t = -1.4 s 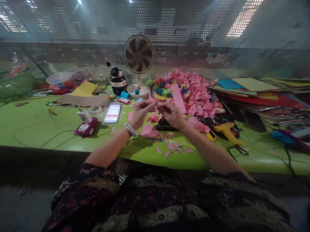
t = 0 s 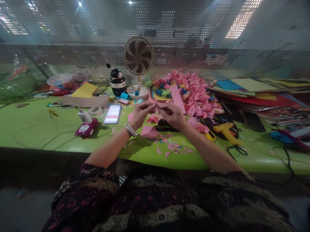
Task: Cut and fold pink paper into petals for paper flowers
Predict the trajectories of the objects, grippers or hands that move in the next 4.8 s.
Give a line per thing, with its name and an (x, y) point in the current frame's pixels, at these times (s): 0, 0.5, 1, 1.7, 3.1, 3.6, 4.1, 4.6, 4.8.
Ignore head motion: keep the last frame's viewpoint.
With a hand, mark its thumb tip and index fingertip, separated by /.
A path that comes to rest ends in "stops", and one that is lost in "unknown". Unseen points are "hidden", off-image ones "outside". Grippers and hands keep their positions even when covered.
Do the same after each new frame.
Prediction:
dark-handled scissors: (163, 110) (163, 110) (163, 111) (163, 111) (163, 111) (163, 111) (163, 109) (163, 116) (164, 117)
left hand: (157, 105)/(155, 106) (157, 105)/(155, 108) (157, 105)/(155, 108) (154, 101)/(149, 108) (156, 103)/(153, 106) (151, 99)/(148, 104) (156, 105)/(154, 109) stops
right hand: (158, 110)/(157, 110) (158, 110)/(157, 110) (157, 112)/(156, 111) (159, 112)/(158, 112) (158, 109)/(158, 113) (158, 110)/(158, 114) (159, 111)/(156, 108) (157, 115)/(159, 117) (158, 114)/(158, 115)

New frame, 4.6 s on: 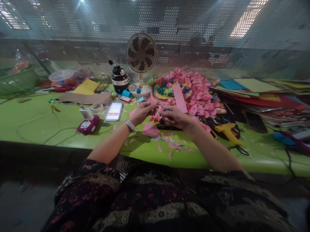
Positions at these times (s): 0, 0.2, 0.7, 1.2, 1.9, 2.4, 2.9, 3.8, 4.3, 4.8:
dark-handled scissors: (166, 115) (166, 115) (167, 108) (167, 107) (166, 107) (167, 109) (167, 109) (162, 109) (163, 109) (165, 108)
small pink paper cutout: (157, 108) (158, 108) (159, 105) (160, 106) (160, 105) (160, 106) (159, 106) (152, 103) (155, 102) (156, 104)
left hand: (158, 103)/(155, 110) (158, 103)/(156, 109) (157, 100)/(160, 107) (162, 107)/(162, 108) (160, 105)/(160, 105) (160, 106)/(160, 107) (160, 106)/(159, 107) (155, 99)/(151, 105) (156, 100)/(152, 104) (157, 103)/(156, 104)
right hand: (159, 113)/(161, 115) (161, 112)/(160, 113) (162, 104)/(163, 105) (164, 103)/(162, 105) (162, 106)/(159, 109) (161, 108)/(161, 113) (161, 108)/(164, 115) (158, 109)/(155, 104) (158, 110)/(156, 106) (162, 108)/(157, 105)

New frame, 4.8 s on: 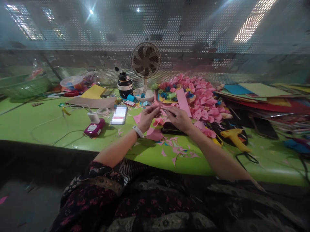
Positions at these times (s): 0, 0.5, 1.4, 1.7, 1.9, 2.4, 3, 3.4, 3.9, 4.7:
small pink paper cutout: (160, 109) (161, 109) (162, 109) (162, 110) (162, 109) (162, 109) (162, 109) (151, 99) (161, 110) (162, 115)
left hand: (161, 108)/(160, 109) (161, 107)/(159, 109) (162, 107)/(160, 109) (162, 108)/(161, 110) (163, 108)/(159, 111) (162, 108)/(161, 109) (163, 109)/(161, 109) (153, 99)/(151, 101) (164, 112)/(164, 111) (165, 116)/(163, 117)
right hand: (165, 112)/(160, 110) (164, 113)/(161, 108) (164, 112)/(161, 110) (163, 113)/(161, 110) (164, 113)/(161, 112) (163, 113)/(161, 111) (164, 112)/(161, 113) (166, 111)/(165, 111) (173, 111)/(172, 112) (166, 115)/(163, 114)

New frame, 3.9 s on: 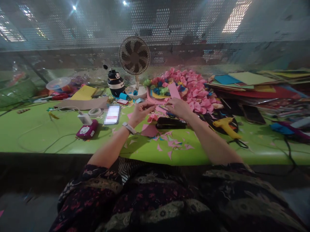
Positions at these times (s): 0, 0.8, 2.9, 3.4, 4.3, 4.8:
dark-handled scissors: (166, 108) hidden (170, 114) stops
folded pink paper bow: (153, 118) hidden (147, 116) (155, 108) stops
left hand: (156, 107)/(156, 106) (158, 111)/(157, 113) (146, 117)/(148, 116) (154, 107)/(151, 105) (156, 109)/(150, 108) (157, 111)/(151, 111)
right hand: (165, 106)/(165, 107) (159, 110)/(156, 110) (151, 126)/(146, 127) (159, 109)/(160, 110) (219, 120)/(226, 118) (222, 129)/(231, 123)

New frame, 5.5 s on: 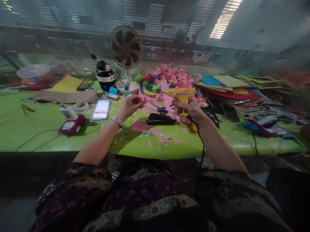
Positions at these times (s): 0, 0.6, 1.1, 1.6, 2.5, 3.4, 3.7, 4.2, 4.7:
yellow hot glue gun: (183, 95) (162, 100) (160, 102) (160, 102) (160, 103) (160, 103) (160, 103) (159, 105) (193, 115)
right hand: (173, 104)/(176, 104) (154, 108)/(158, 108) (153, 110)/(157, 106) (153, 109)/(155, 107) (153, 109)/(153, 104) (154, 110)/(152, 105) (154, 110)/(152, 104) (154, 111)/(151, 106) (186, 120)/(192, 116)

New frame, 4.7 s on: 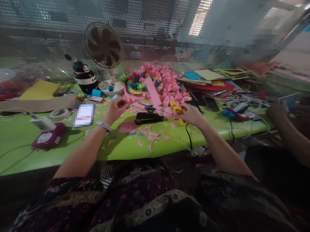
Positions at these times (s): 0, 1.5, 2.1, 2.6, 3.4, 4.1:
yellow hot glue gun: (177, 110) (192, 118) stops
small pink paper cutout: hidden (129, 121) (131, 101) (135, 98) (139, 101) (138, 100)
left hand: (130, 104)/(127, 104) (123, 96)/(121, 98) (128, 98)/(126, 101) (133, 104)/(129, 100) stops
right hand: (173, 115)/(177, 111) (128, 125)/(127, 127) (130, 107)/(130, 107) (133, 101)/(134, 100) (133, 104)/(131, 96) (132, 101)/(132, 102)

